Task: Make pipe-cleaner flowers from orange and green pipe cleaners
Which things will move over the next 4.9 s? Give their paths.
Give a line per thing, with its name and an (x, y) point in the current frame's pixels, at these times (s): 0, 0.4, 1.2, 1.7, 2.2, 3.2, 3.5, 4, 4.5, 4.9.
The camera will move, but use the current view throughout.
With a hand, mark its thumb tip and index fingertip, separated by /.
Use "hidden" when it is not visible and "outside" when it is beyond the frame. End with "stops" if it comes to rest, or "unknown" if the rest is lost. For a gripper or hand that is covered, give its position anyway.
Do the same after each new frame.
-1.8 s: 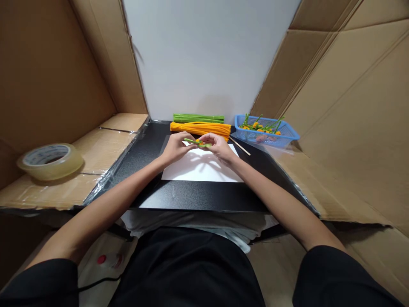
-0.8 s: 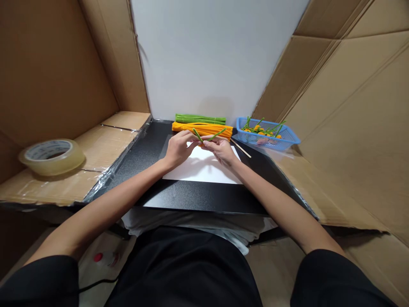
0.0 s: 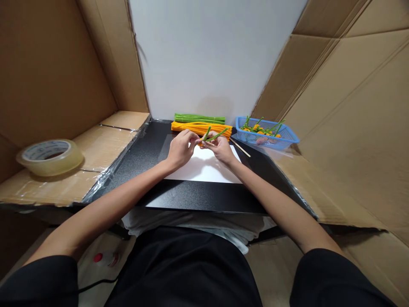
left hand: (199, 140)/(197, 142) (200, 137)/(197, 141) (205, 133)/(199, 141) (204, 131)/(200, 140) (204, 134)/(200, 135) (204, 136)/(200, 135) (206, 139)/(200, 136) (206, 142)/(203, 140) (206, 144)/(195, 132) (206, 145)/(199, 129)

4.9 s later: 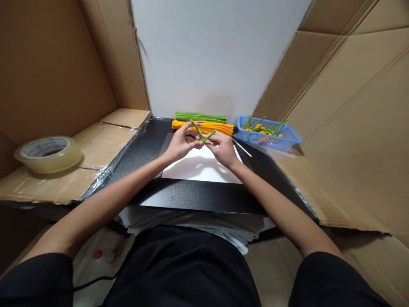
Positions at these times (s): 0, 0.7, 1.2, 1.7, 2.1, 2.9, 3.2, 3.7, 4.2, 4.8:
left hand: (207, 144)/(200, 128) (205, 141)/(201, 139) (202, 139)/(201, 141) (203, 138)/(202, 136) (208, 139)/(203, 132) (209, 140)/(202, 136) (209, 141)/(197, 141) (210, 142)/(200, 142) (210, 141)/(204, 137) (208, 139)/(201, 141)
right hand: (201, 140)/(199, 142) (201, 139)/(203, 140) (204, 136)/(207, 135) (205, 135)/(205, 133) (206, 136)/(204, 134) (209, 137)/(201, 135) (207, 136)/(202, 134) (210, 140)/(203, 139) (209, 139)/(204, 138) (206, 135)/(207, 140)

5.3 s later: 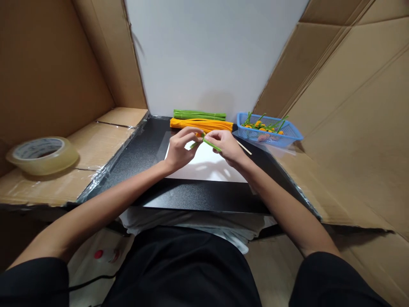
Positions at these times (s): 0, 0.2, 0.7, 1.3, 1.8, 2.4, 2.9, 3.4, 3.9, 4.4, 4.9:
left hand: (204, 140)/(200, 144) (206, 139)/(200, 140) (206, 136)/(199, 137) (207, 136)/(197, 139) (204, 133)/(198, 134) (206, 138)/(198, 135) (206, 142)/(199, 141) (206, 143)/(198, 140) (205, 137)/(198, 136) (204, 138)/(202, 136) (209, 142)/(201, 138)
right hand: (200, 136)/(206, 143) (200, 134)/(204, 140) (200, 133)/(205, 138) (201, 134)/(207, 131) (206, 133)/(202, 129) (204, 133)/(205, 136) (202, 139)/(207, 146) (199, 138)/(206, 145) (200, 135)/(204, 135) stops

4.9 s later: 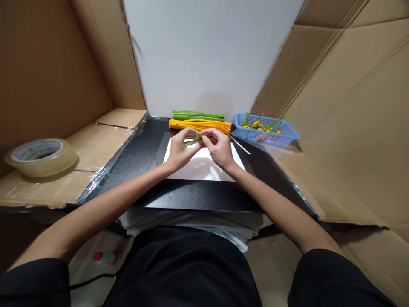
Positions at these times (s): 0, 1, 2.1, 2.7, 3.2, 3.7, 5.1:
left hand: (208, 142)/(200, 138) (206, 139)/(198, 138) (198, 134)/(199, 133) (197, 134)/(199, 128) (200, 135)/(198, 128) (199, 139)/(200, 129) (201, 140)/(197, 134)

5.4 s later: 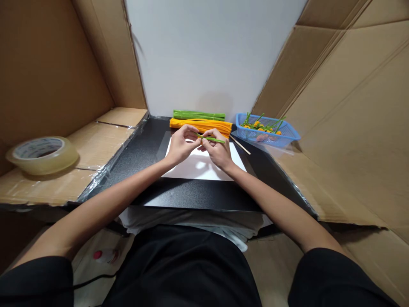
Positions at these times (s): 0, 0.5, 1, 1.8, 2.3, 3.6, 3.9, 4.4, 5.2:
left hand: (203, 140)/(198, 133) (200, 140)/(199, 136) (200, 139)/(198, 140) (200, 139)/(201, 141) (206, 138)/(204, 138) (201, 136)/(197, 134) (201, 134)/(197, 126) (201, 135)/(198, 131) (202, 136)/(198, 134)

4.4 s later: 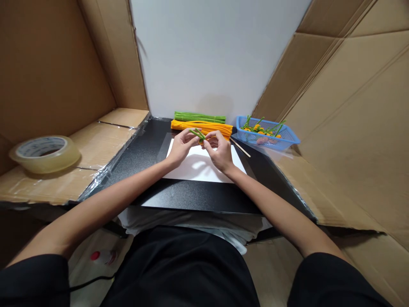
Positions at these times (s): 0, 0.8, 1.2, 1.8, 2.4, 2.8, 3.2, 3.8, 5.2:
right hand: (203, 141)/(206, 139) (203, 142)/(202, 144) stops

